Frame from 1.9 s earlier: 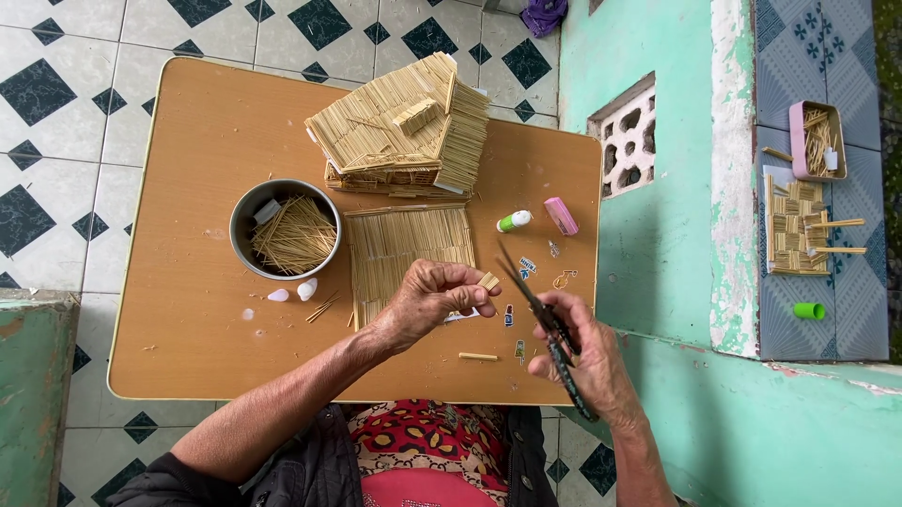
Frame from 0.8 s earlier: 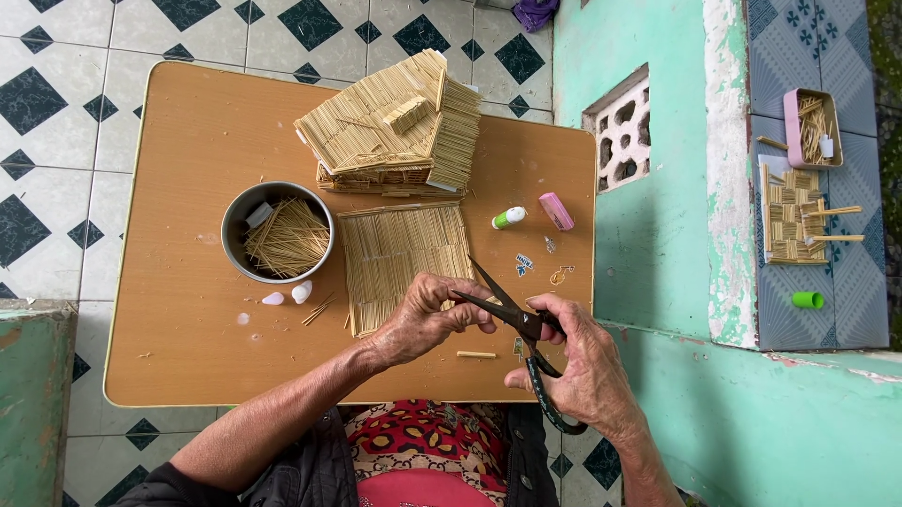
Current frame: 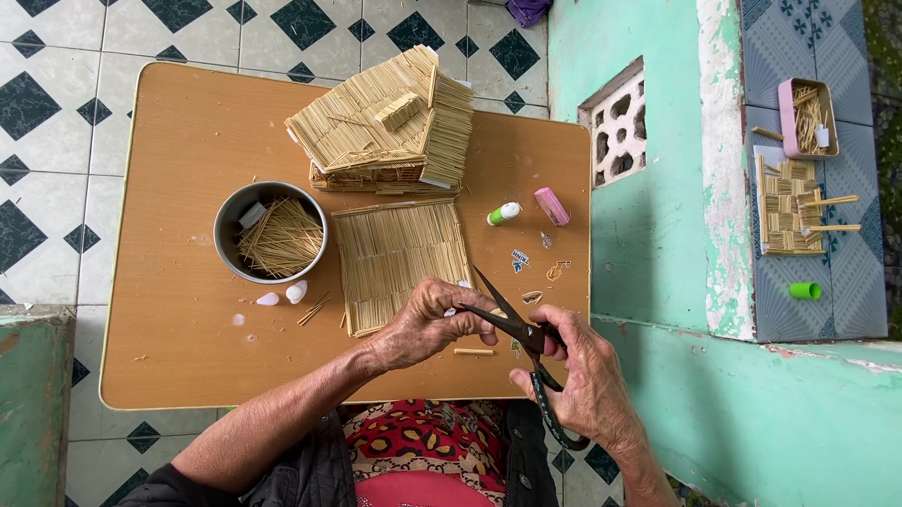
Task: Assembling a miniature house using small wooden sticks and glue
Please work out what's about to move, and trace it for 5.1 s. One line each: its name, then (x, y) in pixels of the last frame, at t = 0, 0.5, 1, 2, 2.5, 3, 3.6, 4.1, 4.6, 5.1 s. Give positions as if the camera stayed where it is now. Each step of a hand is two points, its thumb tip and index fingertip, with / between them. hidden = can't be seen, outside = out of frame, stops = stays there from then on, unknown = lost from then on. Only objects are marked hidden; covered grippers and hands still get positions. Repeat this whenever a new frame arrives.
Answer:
black scissors: (530, 339) (538, 347) (564, 362) (549, 308) (527, 299) (527, 290) stops
small piece of joined wooden sticks: (498, 314) (505, 319) (527, 326) (468, 273) (453, 294) (448, 315) (454, 297) hidden hidden hidden
left hand: (492, 322)/(507, 325) (498, 326)/(510, 329) (531, 335)/(527, 345) (470, 279)/(476, 282) (451, 304)/(456, 303) (450, 326)/(450, 311) (454, 298)/(453, 293) (442, 281)/(446, 286) (450, 278)/(450, 283) (509, 247)/(507, 248)
right hand: (515, 374)/(530, 321) (533, 368)/(535, 328) (553, 378)/(552, 352) (535, 336)/(568, 309) (525, 313)/(534, 299) (455, 322)/(459, 323) (457, 300)/(454, 309) (503, 265)/(498, 259) (524, 206)/(524, 212) (529, 205)/(523, 214)

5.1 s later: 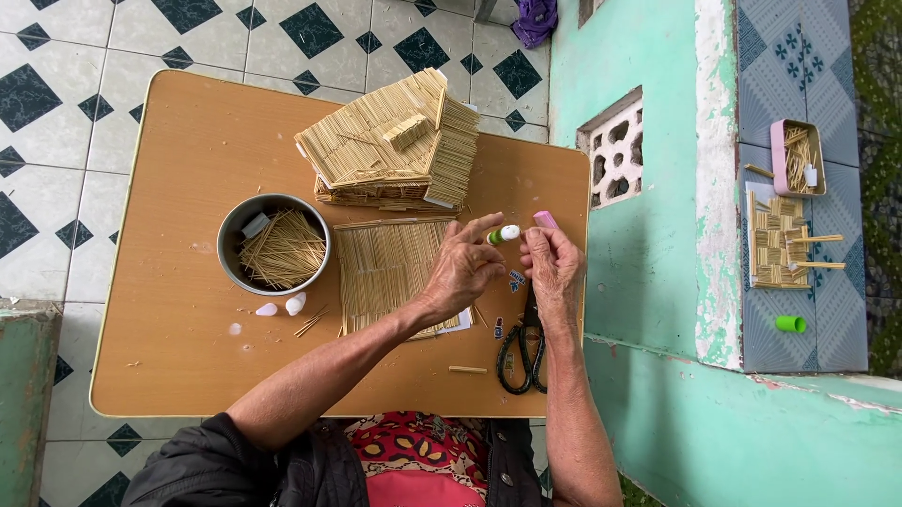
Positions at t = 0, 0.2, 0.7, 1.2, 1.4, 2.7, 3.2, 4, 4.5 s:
green and white glue stick: (503, 234) (502, 235) (504, 269) (511, 305) (513, 308) (500, 314) stops
left hand: (508, 269)/(506, 269) (508, 265)/(507, 265) (514, 289)/(505, 289) (494, 304)/(511, 311) (496, 305)/(500, 315) (497, 316)/(506, 320) (492, 311)/(498, 318) (483, 312)/(500, 313) (489, 318)/(500, 318)
right hand: (530, 229)/(523, 236) (524, 227)/(520, 235) (546, 264)/(542, 269) (543, 300)/(545, 312) (538, 304)/(543, 320) (538, 324)/(531, 340) (539, 319)/(530, 334) (536, 323)/(529, 340) (531, 318)/(521, 332)

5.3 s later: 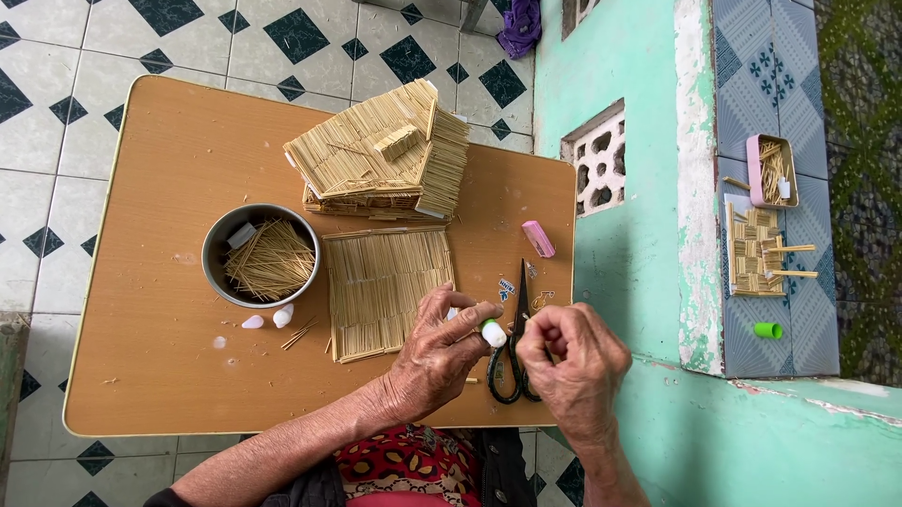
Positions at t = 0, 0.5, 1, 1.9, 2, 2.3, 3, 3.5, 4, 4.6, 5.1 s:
green and white glue stick: (490, 331) (492, 331) (495, 335) (497, 335) (498, 335) (495, 333) (488, 318) (486, 301) (473, 319) (459, 317) (459, 325)
small piece of joined wooden sticks: hidden hidden hidden hidden hidden hidden (485, 343) (477, 330) (431, 298) (440, 288) (439, 289)
left hand: (491, 336)/(490, 337) (488, 334)/(493, 341) (483, 335)/(503, 341) (480, 335)/(497, 345) (480, 335)/(499, 346) (478, 335)/(494, 346) (487, 329)/(488, 340) (475, 313)/(478, 316) (442, 302)/(443, 305) (446, 295)/(447, 295) (446, 295)/(448, 295)
right hand: (544, 317)/(538, 330) (558, 318)/(554, 329) (545, 327)/(546, 337) (524, 345)/(526, 354) (525, 349)/(525, 357) (534, 353)/(535, 363) (481, 350)/(496, 318) (490, 320)/(501, 295) (466, 326)/(473, 309) (449, 321)/(455, 307) (448, 331)/(454, 316)

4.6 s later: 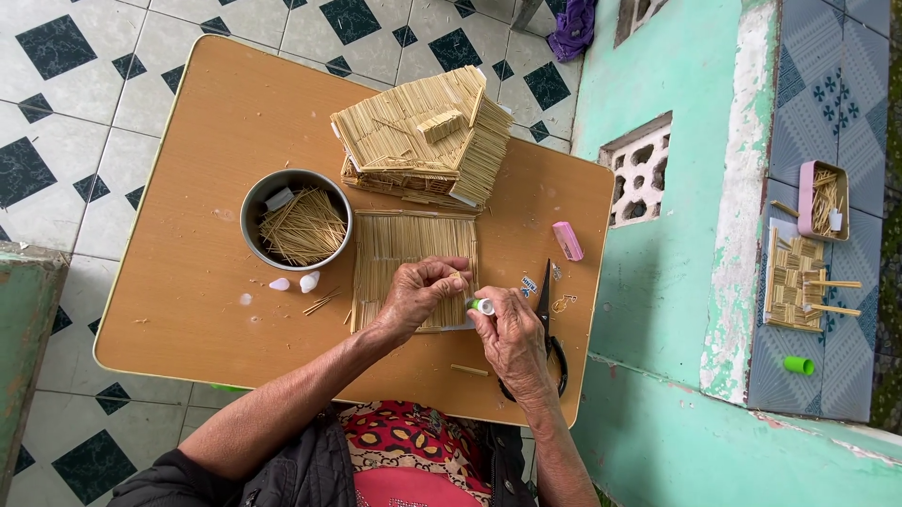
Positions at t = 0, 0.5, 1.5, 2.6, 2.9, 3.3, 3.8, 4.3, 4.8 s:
green and white glue stick: (481, 306) (479, 314) (492, 307) (561, 288) (535, 274) (518, 236) stops
right hand: (469, 309)/(477, 295) (467, 318)/(475, 305) (482, 310)/(491, 297) (582, 296)/(573, 284) (529, 292)/(521, 267) (504, 245)/(520, 237) (515, 266)/(533, 246) (477, 319)/(487, 316) (475, 315)/(481, 318)

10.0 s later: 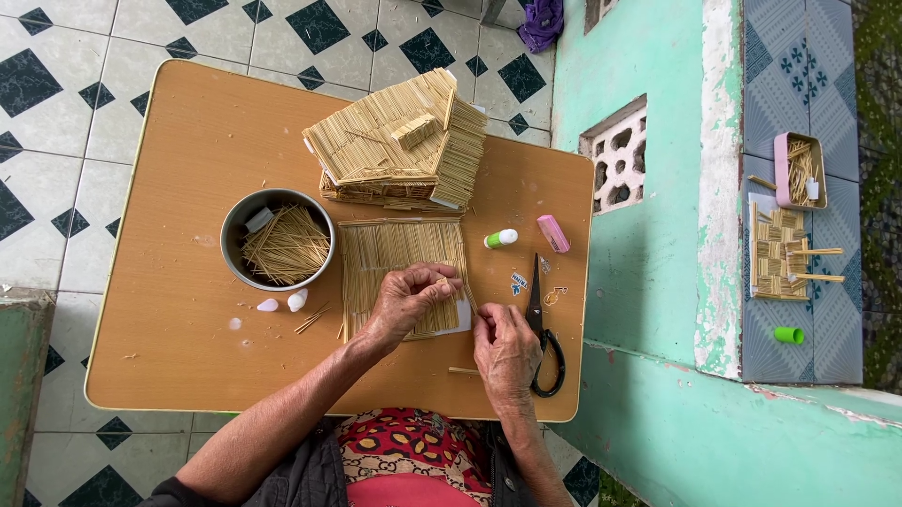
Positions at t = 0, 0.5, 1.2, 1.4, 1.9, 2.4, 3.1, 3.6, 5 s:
green and white glue stick: (500, 239) (500, 239) (500, 308) (495, 322) (491, 319) (488, 321) (471, 311) (473, 311) (578, 297)
right hand: (479, 315)/(482, 315) (511, 270)/(529, 255) (502, 315)/(505, 283) (490, 326)/(494, 312) (488, 322)/(489, 309) (483, 322)/(483, 312) (474, 315)/(473, 308) (477, 315)/(477, 313) (595, 305)/(577, 287)

